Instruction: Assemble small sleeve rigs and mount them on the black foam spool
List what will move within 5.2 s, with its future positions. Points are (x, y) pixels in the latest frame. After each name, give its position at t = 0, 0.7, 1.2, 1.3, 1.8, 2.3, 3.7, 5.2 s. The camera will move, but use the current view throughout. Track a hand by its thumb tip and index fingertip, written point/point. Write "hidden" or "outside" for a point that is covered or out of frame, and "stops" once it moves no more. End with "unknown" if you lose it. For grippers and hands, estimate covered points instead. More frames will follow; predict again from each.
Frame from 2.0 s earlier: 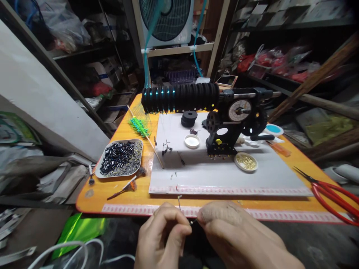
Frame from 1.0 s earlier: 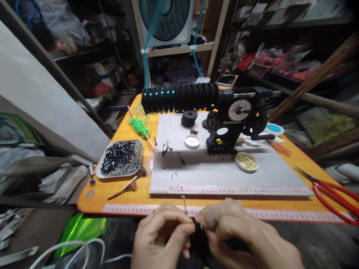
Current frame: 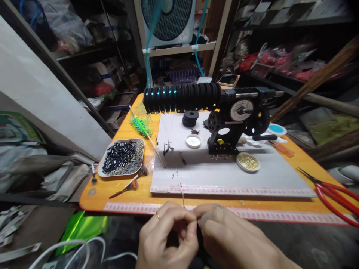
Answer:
small black sleeve rig with swivel: (185, 208) (189, 211) (190, 210) (188, 208) (181, 201) (188, 212) (185, 213) (190, 208)
left hand: (187, 222)/(196, 226) (189, 227)/(196, 233) (193, 224)/(190, 224) (192, 224)/(190, 223) (186, 222)/(197, 222) (188, 221)/(187, 225) (181, 218)/(186, 224) (196, 216)/(191, 220)
right hand: (208, 235)/(194, 238) (217, 234)/(215, 240) (206, 229)/(193, 235) (207, 237)/(190, 238) (207, 218)/(197, 229) (201, 216)/(190, 222) (198, 220)/(195, 229) (208, 219)/(200, 223)

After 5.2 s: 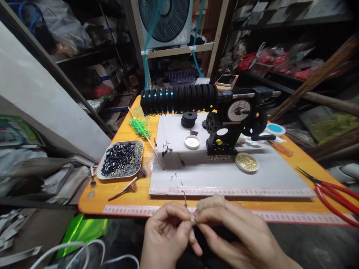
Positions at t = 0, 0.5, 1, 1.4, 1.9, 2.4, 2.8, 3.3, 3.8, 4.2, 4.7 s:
small black sleeve rig with swivel: (188, 210) (197, 196) (194, 196) (192, 204) (188, 189) (198, 181) (197, 184) (198, 185) (199, 170) (196, 174) (196, 173)
left hand: (194, 218)/(190, 222) (195, 211)/(192, 210) (220, 242)/(221, 228) (201, 227)/(200, 224) (186, 199)/(193, 196) (198, 191)/(202, 198) (207, 194)/(214, 190) (216, 198)/(217, 195) (191, 186)/(196, 189) (190, 190)/(196, 192) (190, 189)/(194, 192)
right hand: (206, 221)/(198, 225) (215, 211)/(214, 218) (211, 229)/(211, 230) (208, 219)/(212, 224) (211, 196)/(207, 202) (212, 182)/(211, 187) (214, 192)/(213, 199) (215, 196)/(214, 206) (211, 184)/(209, 188) (215, 188)/(212, 193) (215, 188)/(214, 194)

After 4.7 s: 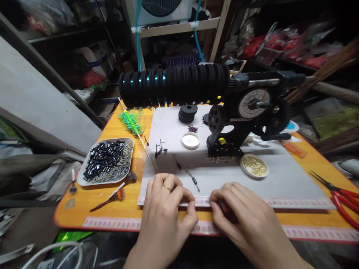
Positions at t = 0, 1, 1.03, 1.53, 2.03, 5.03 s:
small black sleeve rig with swivel: (194, 180) (199, 186) (199, 186) (199, 186) (204, 222) (187, 224)
right hand: (217, 200)/(214, 207) (228, 201)/(226, 209) (227, 201)/(226, 209) (225, 205)/(226, 210) (218, 237)/(215, 241) unknown

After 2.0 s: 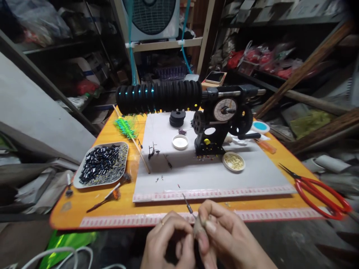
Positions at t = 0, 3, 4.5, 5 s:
small black sleeve rig with swivel: (190, 208) (175, 210) (161, 242) (178, 225)
red-handled pliers: (316, 193) hidden (327, 225) (327, 225)

